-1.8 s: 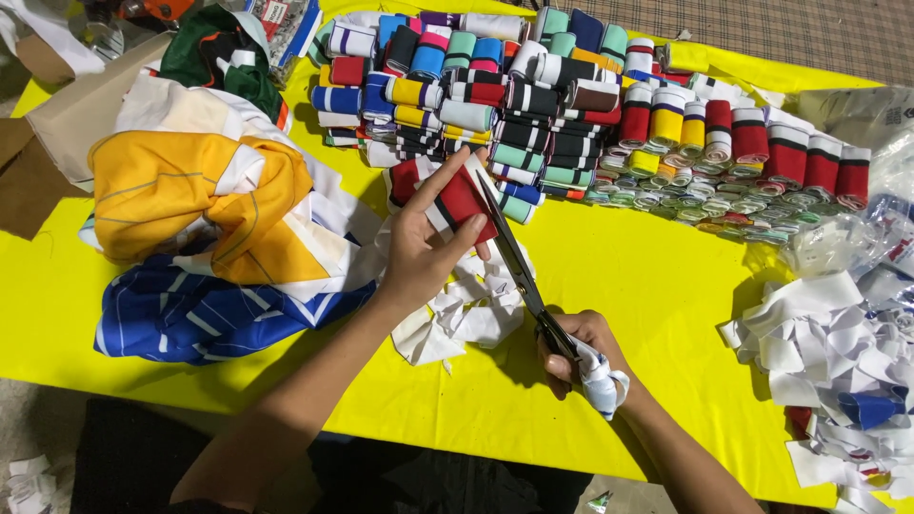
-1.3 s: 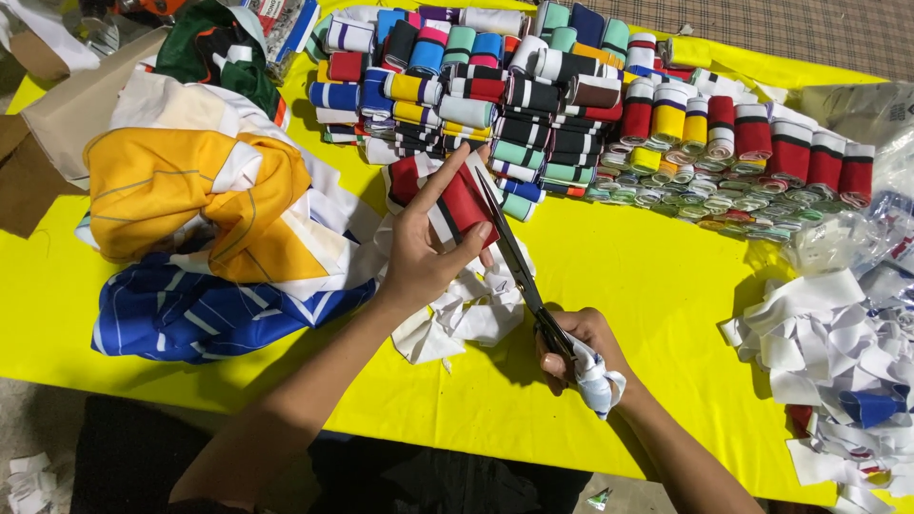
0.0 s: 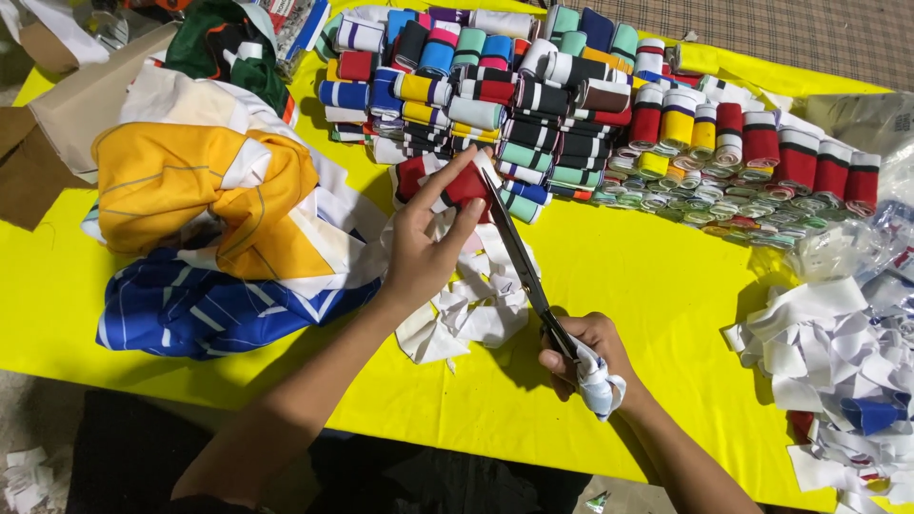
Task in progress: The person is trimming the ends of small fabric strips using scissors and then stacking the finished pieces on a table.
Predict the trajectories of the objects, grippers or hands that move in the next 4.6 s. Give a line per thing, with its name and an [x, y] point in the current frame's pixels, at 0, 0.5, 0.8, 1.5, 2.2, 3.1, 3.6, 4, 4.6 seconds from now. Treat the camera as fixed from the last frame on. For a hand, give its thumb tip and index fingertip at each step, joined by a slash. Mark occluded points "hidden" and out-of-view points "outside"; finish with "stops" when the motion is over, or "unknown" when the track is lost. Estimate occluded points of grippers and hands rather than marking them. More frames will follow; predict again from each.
red fabric strip with black and white stripes: [464, 188] [472, 210] [472, 211] [473, 208] stops
left hand: [481, 209]/[472, 151] [489, 227]/[477, 160] [497, 234]/[482, 159] [500, 236]/[485, 156] [496, 231]/[481, 151] [500, 235]/[486, 154] [483, 217]/[466, 149] [500, 232]/[479, 151] [499, 234]/[478, 154]
right hand: [539, 354]/[537, 336] [545, 371]/[555, 372] [542, 363]/[545, 356] [536, 356]/[548, 366] [542, 360]/[548, 365] [535, 353]/[549, 368] [534, 350]/[542, 355] [541, 359]/[547, 360] [534, 356]/[547, 366]

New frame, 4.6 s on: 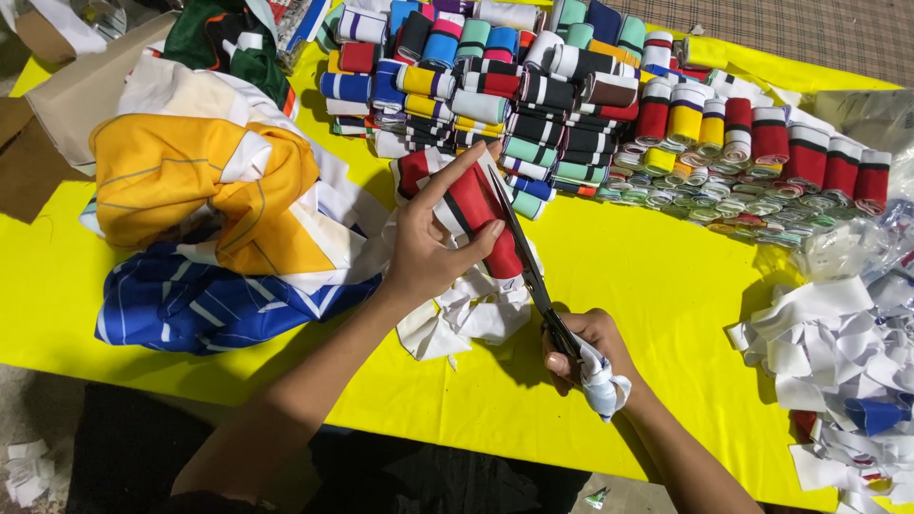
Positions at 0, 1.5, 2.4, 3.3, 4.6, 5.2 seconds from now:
large black scissors with cloth-wrapped handle: [541, 297] [540, 295] [542, 294] [543, 261] [538, 268] [540, 270]
red fabric strip with black and white stripes: [474, 201] [472, 204] [460, 186] [474, 166] [474, 174] [480, 177]
left hand: [502, 233]/[481, 152] [503, 232]/[484, 148] [477, 197]/[456, 137] [489, 175]/[454, 96] [500, 204]/[469, 130] [509, 212]/[474, 131]
right hand: [536, 355]/[549, 366] [535, 358]/[549, 364] [535, 348]/[548, 366] [545, 319]/[551, 329] [546, 330]/[547, 334] [537, 329]/[542, 328]

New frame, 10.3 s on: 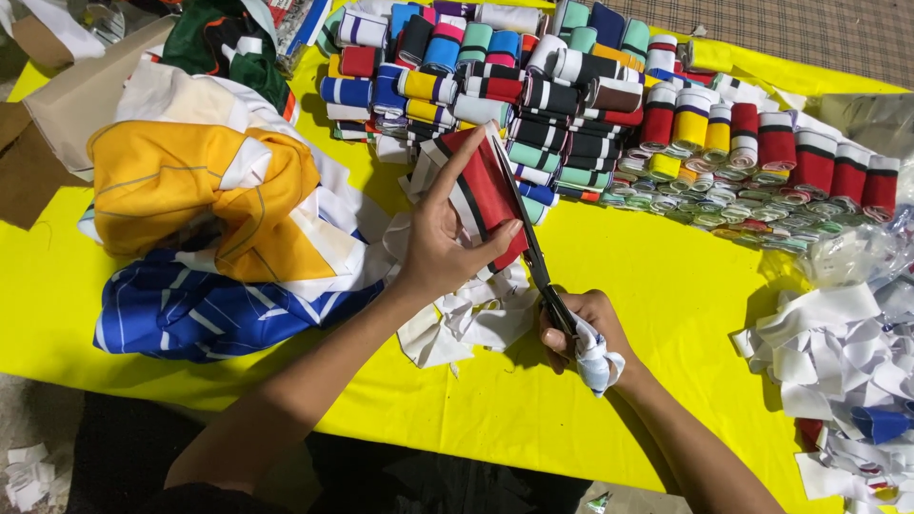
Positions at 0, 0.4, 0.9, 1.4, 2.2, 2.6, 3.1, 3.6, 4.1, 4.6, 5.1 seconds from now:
red fabric strip with black and white stripes: [484, 191] [483, 190] [468, 176] [473, 185] [474, 185] [474, 186] [477, 187] [476, 188] [478, 188] [468, 182] [471, 193]
left hand: [523, 228]/[483, 128] [519, 230]/[481, 128] [492, 192]/[455, 110] [506, 214]/[477, 123] [504, 218]/[474, 122] [506, 217]/[473, 120] [513, 223]/[476, 120] [511, 223]/[475, 119] [509, 225]/[473, 122] [492, 196]/[462, 125] [507, 210]/[474, 123]

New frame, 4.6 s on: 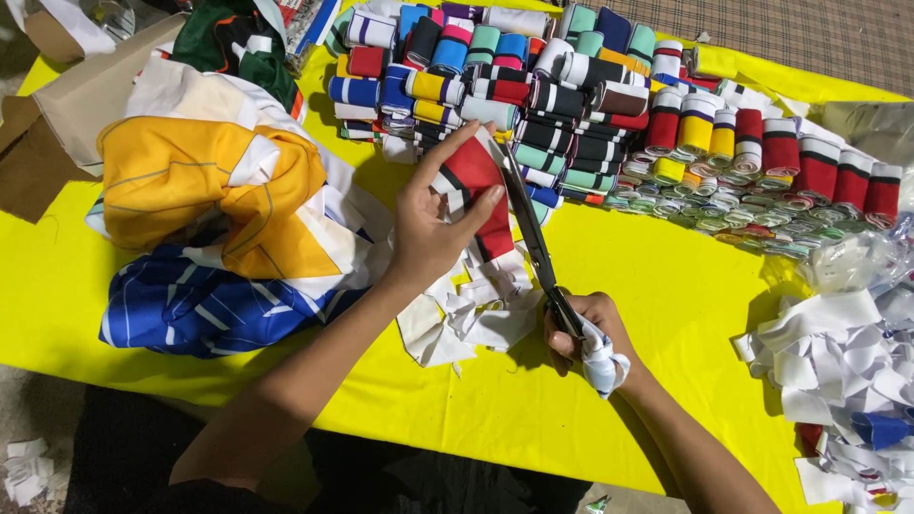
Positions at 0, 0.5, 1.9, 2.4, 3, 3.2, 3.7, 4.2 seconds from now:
left hand: [499, 197]/[471, 126] [513, 211]/[482, 124] [510, 212]/[481, 125] [513, 216]/[482, 124] [514, 218]/[481, 126] [515, 220]/[480, 126] [515, 222]/[483, 127] [487, 181]/[457, 123]
right hand: [541, 333]/[553, 349] [539, 338]/[555, 351] [538, 335]/[542, 336] [541, 339]/[543, 337] [540, 341]/[542, 336] [538, 340]/[542, 336] [536, 339]/[540, 332] [543, 339]/[549, 348]

